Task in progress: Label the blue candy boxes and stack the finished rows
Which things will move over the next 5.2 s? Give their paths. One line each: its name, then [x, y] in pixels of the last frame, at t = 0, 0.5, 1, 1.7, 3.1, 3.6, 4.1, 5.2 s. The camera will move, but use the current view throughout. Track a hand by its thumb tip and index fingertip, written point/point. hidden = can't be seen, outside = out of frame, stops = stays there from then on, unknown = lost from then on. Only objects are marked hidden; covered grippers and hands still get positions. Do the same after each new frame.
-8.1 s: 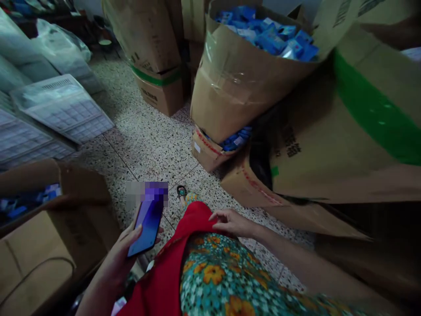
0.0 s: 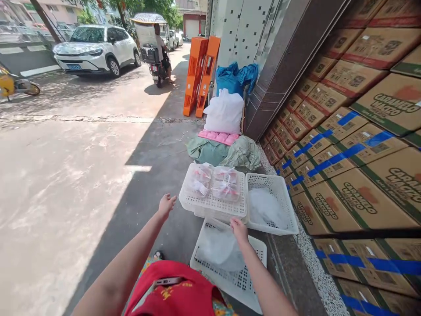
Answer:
left hand: [177, 195]/[171, 194] [186, 181]/[189, 181] [195, 174]/[194, 176] [229, 176]/[231, 178] [232, 166]/[230, 167] [222, 169]/[222, 169] [222, 167]/[222, 169] [199, 164]/[199, 165]
right hand: [231, 219]/[231, 219] [215, 202]/[218, 204] [228, 180]/[235, 182] [229, 177]/[230, 177] [233, 167]/[230, 168] unknown

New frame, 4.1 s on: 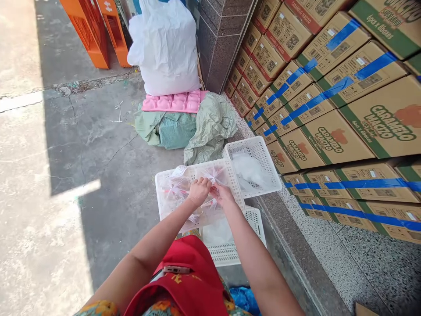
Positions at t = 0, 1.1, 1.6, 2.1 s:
left hand: [209, 187]/[209, 187] [173, 205]/[172, 200] [172, 226]/[169, 229] unknown

